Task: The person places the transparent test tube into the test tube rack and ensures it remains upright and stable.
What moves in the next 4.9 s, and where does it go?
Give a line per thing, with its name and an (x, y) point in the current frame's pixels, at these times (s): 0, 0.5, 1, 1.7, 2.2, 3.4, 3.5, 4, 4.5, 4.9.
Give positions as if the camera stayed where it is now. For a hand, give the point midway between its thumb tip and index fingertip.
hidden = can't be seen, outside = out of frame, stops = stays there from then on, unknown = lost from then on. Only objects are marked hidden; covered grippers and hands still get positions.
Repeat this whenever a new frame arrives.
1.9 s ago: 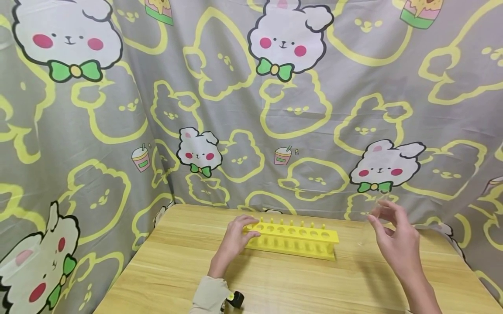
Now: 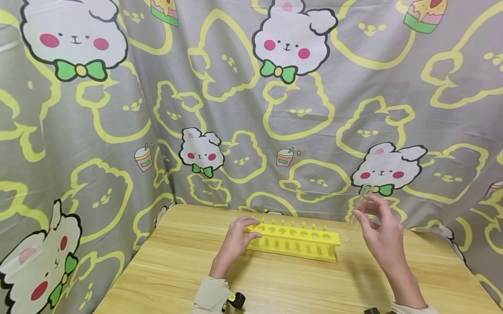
transparent test tube: (356, 214) (354, 214) (351, 213) (345, 211) (342, 211) (336, 210) stops
right hand: (363, 207) (360, 206) (357, 204) (351, 204) (348, 203) (341, 203) (340, 203) stops

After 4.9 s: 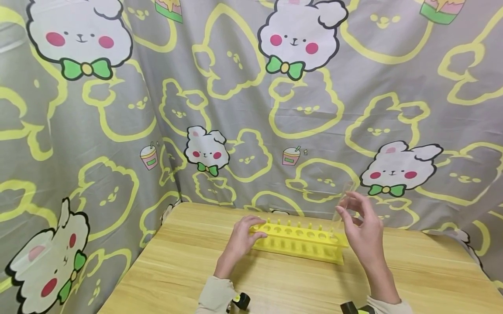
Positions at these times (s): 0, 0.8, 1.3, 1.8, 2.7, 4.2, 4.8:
transparent test tube: (340, 210) (336, 211) (335, 213) (330, 214) (327, 214) (317, 215) (314, 214)
right hand: (345, 203) (338, 204) (337, 205) (332, 206) (328, 206) (319, 206) (317, 206)

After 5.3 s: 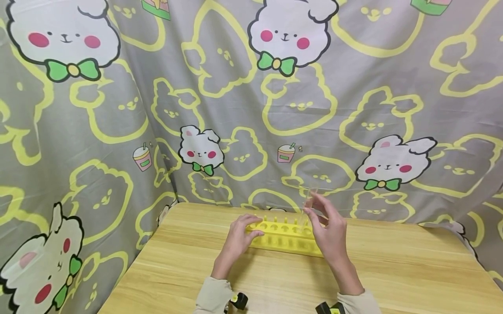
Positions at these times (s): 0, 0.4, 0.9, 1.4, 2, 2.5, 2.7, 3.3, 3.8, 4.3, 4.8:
transparent test tube: (307, 211) (306, 211) (305, 211) (303, 211) (301, 211) (300, 212) (299, 212) stops
right hand: (309, 203) (307, 203) (306, 204) (305, 204) (303, 205) (302, 206) (301, 206) (301, 207) stops

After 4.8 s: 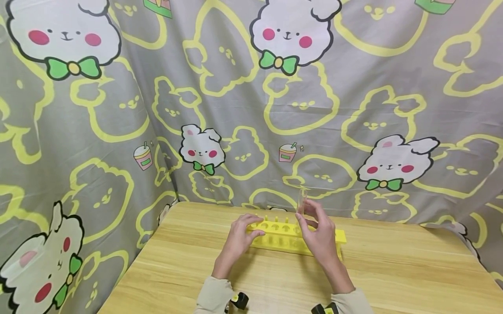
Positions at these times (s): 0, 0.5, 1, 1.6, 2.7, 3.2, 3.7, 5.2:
transparent test tube: (299, 215) (299, 217) (299, 218) (298, 220) (298, 222) (297, 223) stops

